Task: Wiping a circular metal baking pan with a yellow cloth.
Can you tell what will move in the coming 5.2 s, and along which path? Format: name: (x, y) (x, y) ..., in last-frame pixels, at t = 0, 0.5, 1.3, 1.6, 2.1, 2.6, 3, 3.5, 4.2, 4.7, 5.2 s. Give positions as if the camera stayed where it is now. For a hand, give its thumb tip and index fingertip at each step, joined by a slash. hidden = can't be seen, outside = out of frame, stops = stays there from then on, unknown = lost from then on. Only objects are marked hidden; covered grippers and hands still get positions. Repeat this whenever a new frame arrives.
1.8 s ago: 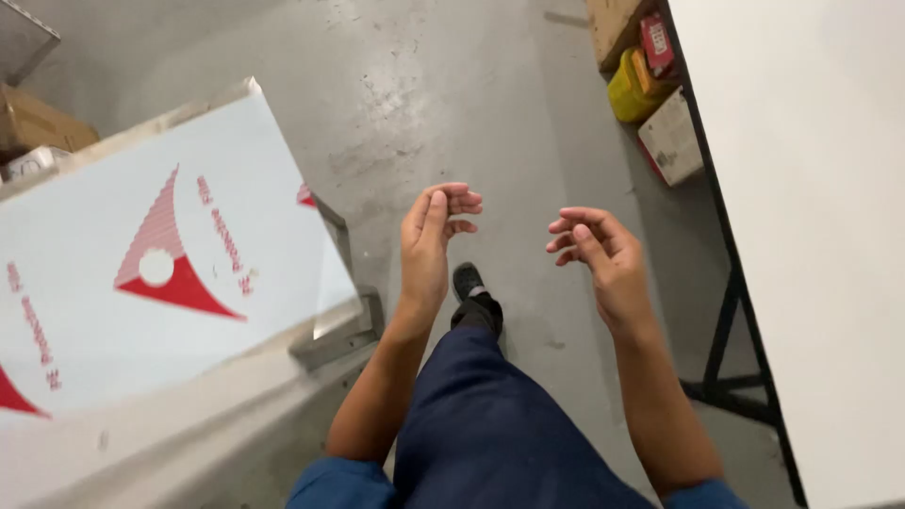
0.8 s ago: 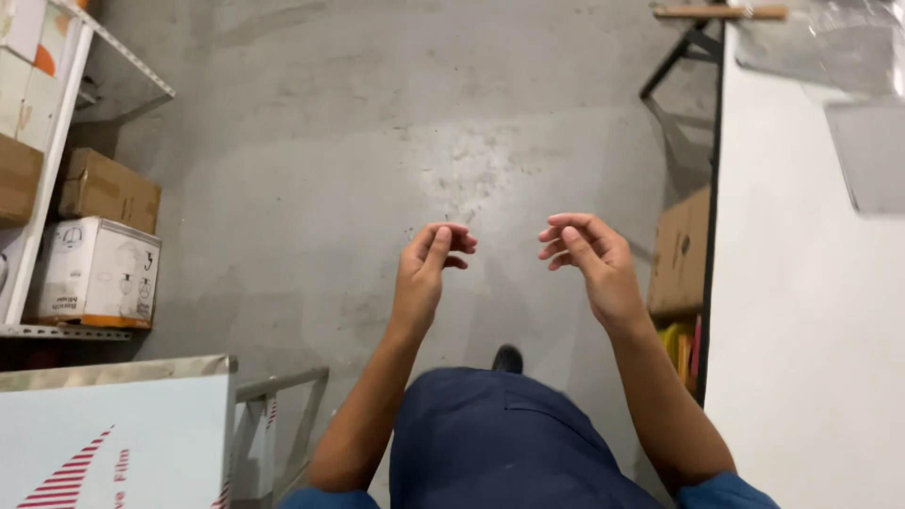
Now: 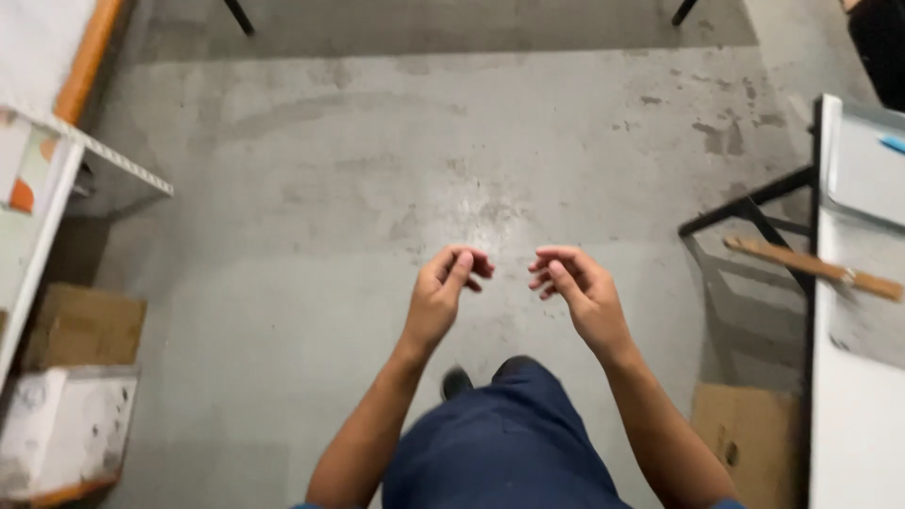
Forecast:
left hand: (466, 255)/(484, 260) (444, 32)/(459, 41) outside outside outside outside outside outside outside outside outside
right hand: (554, 265)/(539, 255) (524, 29)/(511, 30) outside outside outside outside outside outside outside outside outside

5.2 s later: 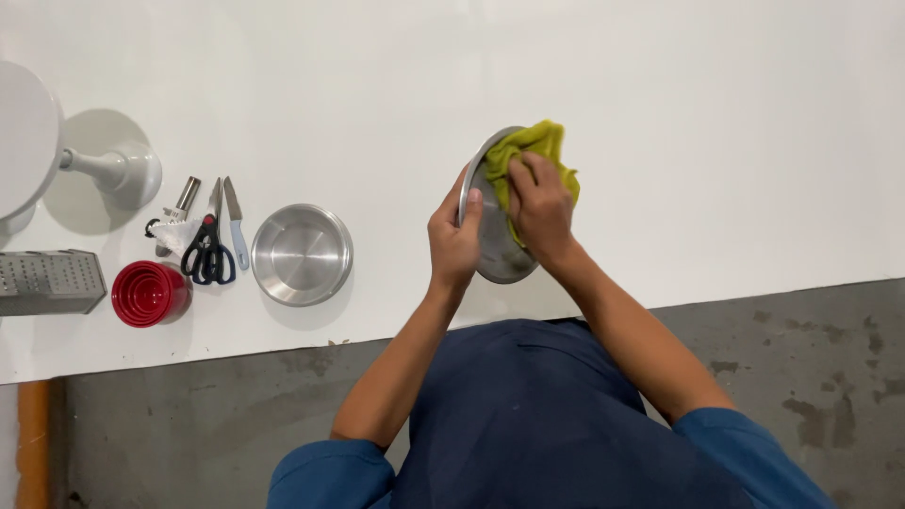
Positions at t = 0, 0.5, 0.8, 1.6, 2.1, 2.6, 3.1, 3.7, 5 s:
round metal baking pan: (502, 205) (494, 189) (498, 186) (503, 198) (499, 216) (518, 221) (473, 211) (401, 191) (510, 153)
yellow cloth: (529, 170) (501, 211) (494, 188) (507, 221) (528, 258) (531, 229) (471, 238) (396, 235) (553, 183)
left hand: (475, 191)/(474, 163) (454, 168)/(458, 146) (452, 172)/(456, 151) (475, 190)/(474, 166) (471, 224)/(460, 192) (483, 217)/(481, 193) (406, 204)/(415, 183) (305, 192)/(313, 169) (440, 140)/(465, 126)
right hand: (509, 183)/(510, 166) (491, 244)/(482, 230) (464, 183)/(464, 172) (486, 248)/(487, 238) (528, 228)/(532, 219) (523, 189)/(529, 181) (471, 253)/(463, 235) (384, 290)/(383, 254) (533, 213)/(530, 212)

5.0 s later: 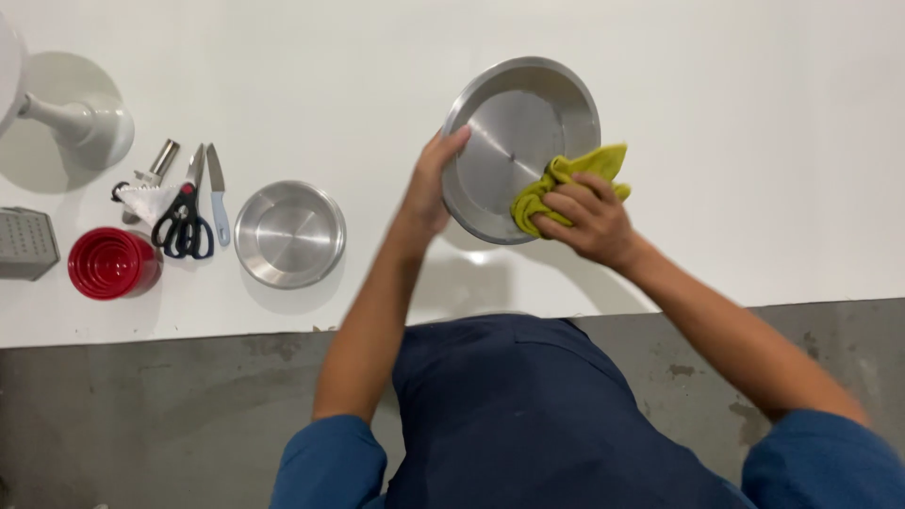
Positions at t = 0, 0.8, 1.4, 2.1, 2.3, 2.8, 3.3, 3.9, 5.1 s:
round metal baking pan: (520, 150) (518, 135) (534, 139) (534, 147) (536, 153) (547, 165) (535, 159) (563, 151) (559, 151)
yellow cloth: (566, 185) (551, 171) (573, 180) (563, 190) (571, 188) (583, 197) (540, 213) (583, 200) (575, 206)
left hand: (462, 130)/(485, 118) (477, 137)/(489, 123) (475, 126)/(492, 113) (482, 147)/(501, 146) (485, 149)/(505, 153) (505, 146)/(518, 139) (493, 174)/(495, 150) (503, 190)/(507, 156) (510, 177)/(518, 168)
right hand: (542, 214)/(541, 212) (547, 192)/(544, 187) (549, 207)/(544, 199) (548, 210)/(553, 204) (547, 217)/(549, 212) (559, 231)/(555, 226) (518, 228)/(525, 211) (561, 220)/(565, 214) (542, 222)/(545, 214)

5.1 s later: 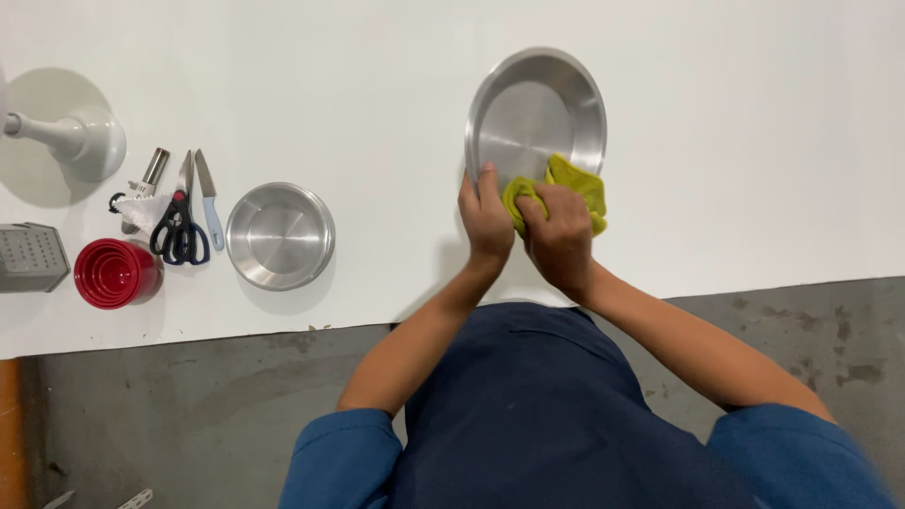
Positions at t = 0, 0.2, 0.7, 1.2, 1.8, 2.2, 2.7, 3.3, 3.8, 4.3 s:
round metal baking pan: (536, 136) (533, 136) (528, 144) (522, 154) (529, 153) (520, 144) (507, 153) (527, 161) (534, 148) (533, 134)
yellow cloth: (556, 194) (562, 182) (553, 193) (567, 185) (557, 196) (534, 203) (549, 195) (564, 202) (577, 187) (551, 196)
left hand: (485, 166)/(496, 156) (484, 171)/(485, 144) (484, 166)/(487, 145) (476, 143)/(493, 144) (486, 154)/(501, 140) (469, 156)/(478, 152) (453, 154)/(473, 143) (465, 140)/(493, 142) (448, 126)/(501, 131) (483, 165)/(500, 144)
right hand: (522, 211)/(524, 203) (540, 204)/(541, 199) (520, 218)/(522, 210) (544, 224)/(536, 217) (548, 235)/(547, 212) (493, 253)/(504, 222) (530, 243)/(527, 217) (543, 241)/(530, 229) (553, 230)/(540, 217) (519, 224)/(513, 206)

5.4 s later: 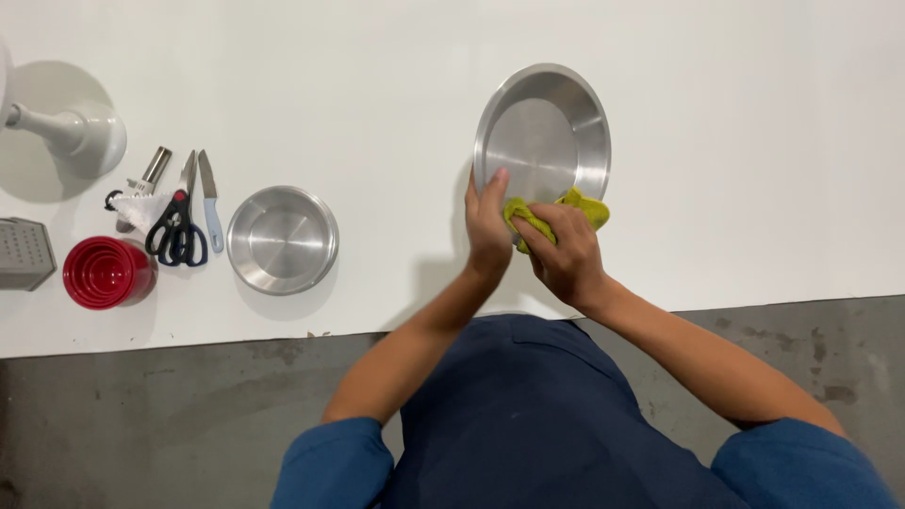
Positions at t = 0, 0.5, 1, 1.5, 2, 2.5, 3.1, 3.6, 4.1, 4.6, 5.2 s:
round metal baking pan: (542, 153) (545, 169) (536, 163) (532, 156) (527, 180) (534, 188) (546, 167) (532, 165) (534, 196) (527, 179) (537, 189)
yellow cloth: (553, 216) (564, 223) (545, 223) (527, 225) (536, 241) (547, 247) (551, 234) (534, 236) (542, 257) (551, 237) (559, 246)
left hand: (496, 172)/(499, 151) (489, 130)/(525, 137) (491, 147)/(510, 144) (477, 172)/(488, 158) (481, 153)/(502, 156) (476, 131)/(504, 141) (446, 156)/(505, 153) (459, 188)/(481, 165) (451, 142)/(494, 173) (435, 135)/(485, 147) (461, 129)/(504, 153)
right hand: (526, 234)/(518, 219) (537, 248)/(522, 236) (527, 252)/(529, 231) (503, 254)/(508, 221) (515, 271)/(509, 252) (535, 275)/(519, 265) (530, 256)/(525, 237) (514, 253)/(514, 235) (524, 284)/(513, 270) (530, 262)/(520, 253) (548, 273)/(537, 263)

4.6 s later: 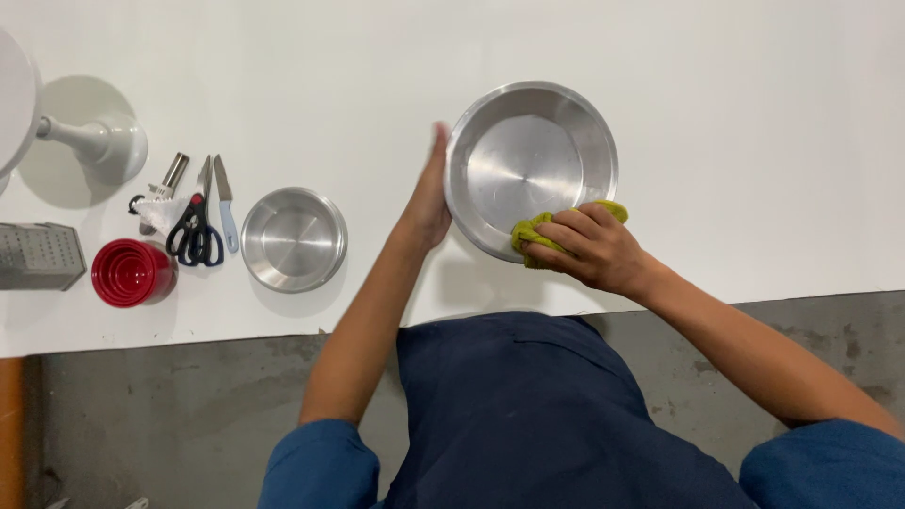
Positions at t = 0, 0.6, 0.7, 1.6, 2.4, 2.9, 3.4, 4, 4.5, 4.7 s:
round metal baking pan: (530, 173) (542, 182) (545, 185) (549, 161) (538, 175) (541, 177) (532, 165) (526, 153) (517, 160) (530, 157)
yellow cloth: (556, 230) (564, 239) (558, 247) (560, 224) (546, 235) (559, 236) (556, 225) (509, 197) (549, 228) (516, 229)
left hand: (438, 130)/(489, 141) (463, 124)/(509, 147) (477, 123)/(512, 139) (473, 189)/(484, 165) (467, 201)/(495, 180) (470, 144)/(505, 143) (461, 130)/(497, 131) (474, 160)/(493, 145) (461, 159)/(479, 146) (473, 164)/(494, 157)
right hand: (535, 256)/(524, 247) (553, 267)/(542, 257) (543, 271)/(534, 257) (545, 244)/(537, 230) (529, 253)/(523, 237) (538, 259)/(530, 252) (547, 247)/(531, 240) (487, 166)/(477, 139) (544, 193)/(544, 173) (493, 220)/(493, 202)

